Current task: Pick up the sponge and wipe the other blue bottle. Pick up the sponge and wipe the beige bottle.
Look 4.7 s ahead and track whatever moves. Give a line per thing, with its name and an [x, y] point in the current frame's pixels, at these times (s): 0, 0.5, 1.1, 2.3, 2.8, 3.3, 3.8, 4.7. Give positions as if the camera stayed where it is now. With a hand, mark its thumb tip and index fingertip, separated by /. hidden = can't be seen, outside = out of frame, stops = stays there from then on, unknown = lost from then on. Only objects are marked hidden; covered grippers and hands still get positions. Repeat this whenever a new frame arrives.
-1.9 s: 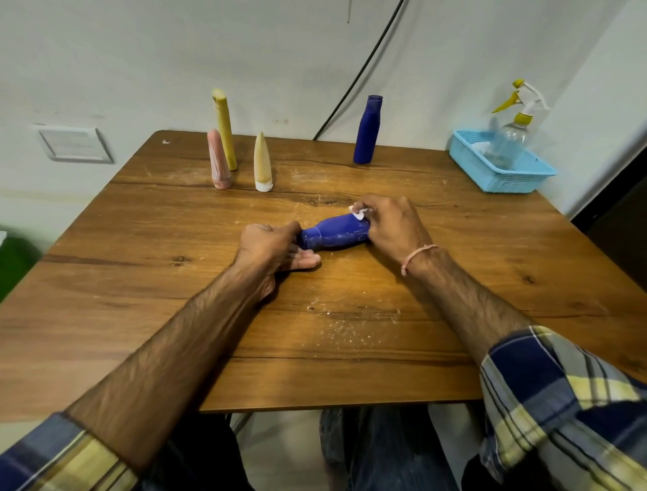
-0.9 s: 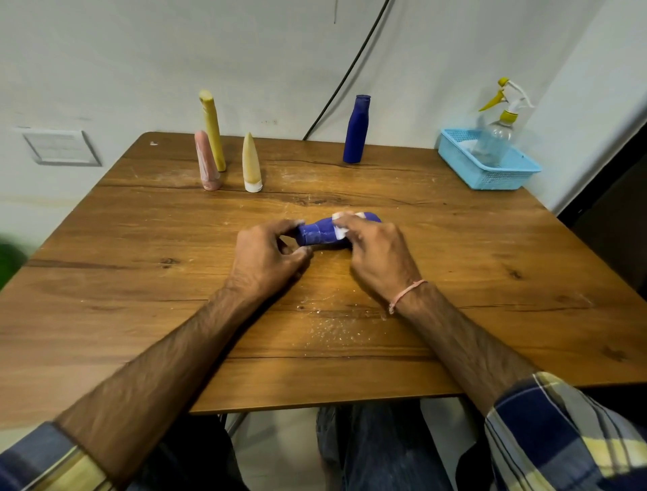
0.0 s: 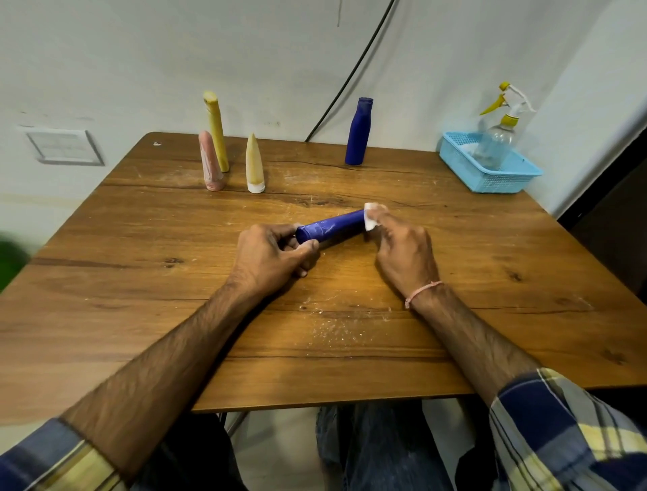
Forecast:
larger blue bottle: [337, 225] [348, 217] [315, 232] [322, 222] [325, 210] [332, 136] stops
white sponge wipe: [371, 216] [315, 232] [315, 224] [333, 232] [364, 213] [386, 208] stops
left hand: [314, 243]/[308, 228] [313, 240]/[309, 231] [314, 242]/[309, 232] [297, 221]/[290, 233] [300, 211]/[293, 222] [342, 103]/[332, 101] [336, 109]/[328, 100] [249, 169]/[257, 144]
right hand: [389, 232]/[374, 205] [329, 248]/[309, 221] [329, 231]/[308, 212] [360, 241]/[345, 218] [376, 211]/[372, 196] [394, 203]/[393, 195] [391, 202]/[392, 193] [393, 206]/[397, 197]

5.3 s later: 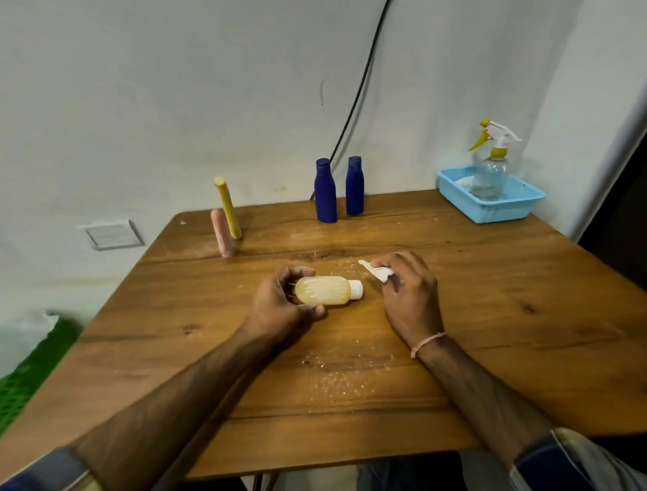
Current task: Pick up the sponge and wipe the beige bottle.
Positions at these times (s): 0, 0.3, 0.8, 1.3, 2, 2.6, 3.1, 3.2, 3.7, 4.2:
white sponge wipe: [377, 270] [350, 292] [323, 309] [341, 298] [362, 291] [354, 303] [337, 321] [336, 321] [352, 306] [332, 327]
beige bottle with white cap: [327, 291] [326, 300] [311, 305] [325, 305] [333, 301] [327, 300] stops
left hand: [323, 313]/[313, 277] [328, 324]/[315, 284] [326, 322]/[313, 285] [331, 321]/[317, 287] [334, 318]/[315, 285] [335, 315]/[314, 285] [338, 314]/[313, 288] [337, 313]/[313, 287] [335, 310]/[311, 291] [333, 318]/[316, 288]
right hand: [386, 277]/[372, 261] [366, 295]/[347, 277] [346, 307]/[322, 288] [360, 301]/[335, 280] [369, 296]/[346, 282] [371, 298]/[348, 287] [358, 317]/[330, 305] [365, 310]/[337, 298] [371, 308]/[347, 288] [357, 312]/[332, 302]

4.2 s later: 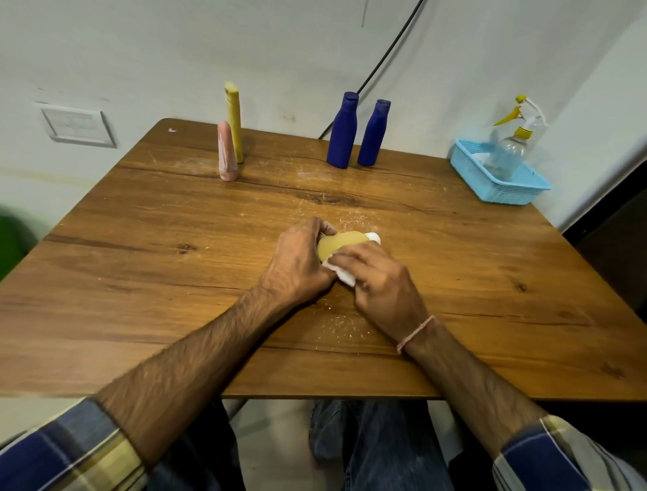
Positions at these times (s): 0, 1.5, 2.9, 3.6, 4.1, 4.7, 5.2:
white sponge wipe: [342, 273] [370, 222] [365, 238] [338, 268] [368, 245] [339, 274] [367, 248]
left hand: [344, 264]/[330, 231] [336, 259]/[340, 209] [348, 265]/[336, 227] [349, 258]/[332, 227] [350, 256]/[331, 227] [343, 253]/[326, 229] [349, 252]/[327, 229]
right hand: [371, 263]/[347, 248] [369, 225]/[364, 211] [382, 240]/[364, 223] [358, 263]/[340, 245] [389, 252]/[367, 231] [356, 280]/[334, 260] [382, 260]/[363, 234]

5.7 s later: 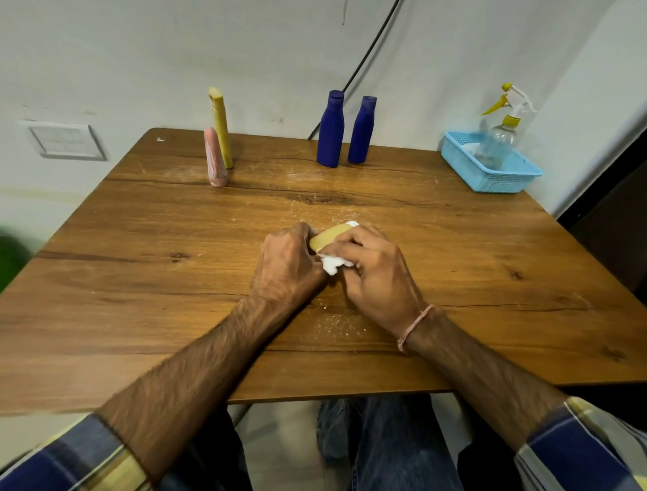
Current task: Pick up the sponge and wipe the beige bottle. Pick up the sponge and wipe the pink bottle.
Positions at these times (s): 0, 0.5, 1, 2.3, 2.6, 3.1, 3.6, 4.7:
white sponge wipe: [335, 263] [358, 242] [361, 240] [358, 244] [397, 225] [382, 205] [378, 205] [376, 207]
beige bottle with white cap: [332, 236] [332, 239] [334, 240] [333, 239] [318, 219] [318, 171] [311, 163] [308, 155]
left hand: [338, 252]/[317, 238] [340, 247]/[315, 231] [342, 248]/[318, 233] [330, 227]/[314, 246] [309, 211]/[304, 236] [314, 163]/[298, 169] [323, 148]/[305, 141] [213, 159]/[213, 131]
right hand: [346, 260]/[327, 249] [376, 245]/[359, 227] [377, 244]/[359, 227] [368, 242]/[363, 216] [400, 219]/[405, 210] [385, 198]/[388, 191] [383, 197]/[387, 188] [380, 198]/[382, 190]

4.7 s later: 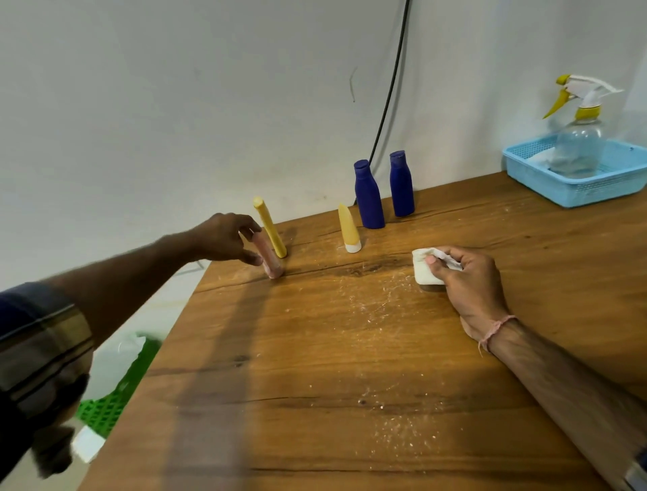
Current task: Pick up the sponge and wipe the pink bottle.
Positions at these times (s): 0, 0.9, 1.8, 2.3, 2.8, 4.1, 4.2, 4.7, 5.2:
white sponge wipe: [429, 266] [421, 287] [392, 344] [380, 371] [410, 342] [387, 385] [404, 361] [419, 326] [407, 310]
pink bottle: [266, 253] [350, 322] [369, 352] [362, 345] [372, 347] [379, 340] [377, 341] [377, 339] [373, 326]
left hand: [260, 260]/[259, 235] [340, 346]/[327, 311] [371, 373]/[355, 332] [369, 373]/[355, 337] [372, 370]/[353, 334] [372, 365]/[355, 342] [371, 364]/[355, 341] [370, 353]/[353, 344] [357, 349]/[355, 306]
right hand: [428, 257]/[430, 246] [432, 293]/[418, 270] [407, 347]/[376, 330] [402, 364]/[368, 351] [435, 344]/[399, 322] [412, 381]/[376, 359] [435, 358]/[399, 332] [436, 327]/[408, 306] [417, 310]/[396, 292]

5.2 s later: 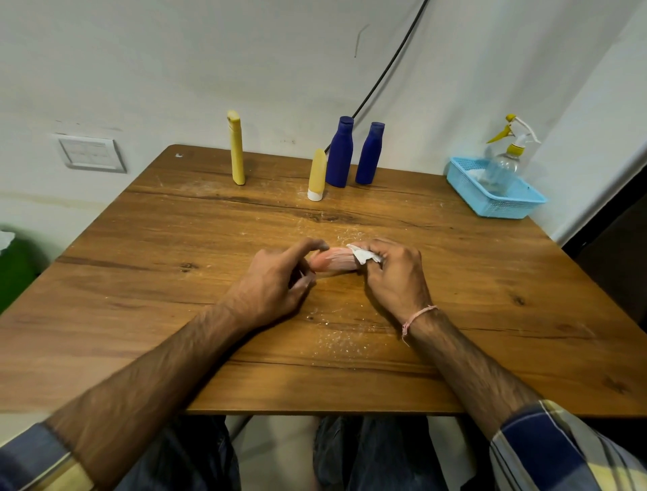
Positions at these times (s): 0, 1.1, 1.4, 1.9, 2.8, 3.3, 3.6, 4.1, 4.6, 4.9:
white sponge wipe: [364, 254] [333, 263] [352, 259] [321, 269] [352, 264] [376, 248] [332, 271] [355, 248] [352, 254] [351, 258]
pink bottle: [335, 260] [319, 256] [331, 257] [313, 250] [327, 254] [337, 251] [337, 247] [331, 251] stops
left hand: [315, 276]/[325, 238] [319, 262]/[316, 240] [317, 261]/[314, 242] [312, 263]/[311, 244] [311, 255]/[309, 245] [311, 251]/[307, 251] [311, 253]/[307, 253] [312, 254]/[306, 254] [312, 255]/[307, 251] [313, 250]/[304, 238]
right hand: [372, 256]/[359, 238] [344, 267]/[328, 244] [356, 264]/[340, 241] [336, 271]/[317, 250] [374, 266]/[354, 247] [390, 253]/[376, 235] [355, 264]/[338, 250] [369, 249]/[356, 233] [358, 261]/[339, 242] [363, 261]/[347, 239]

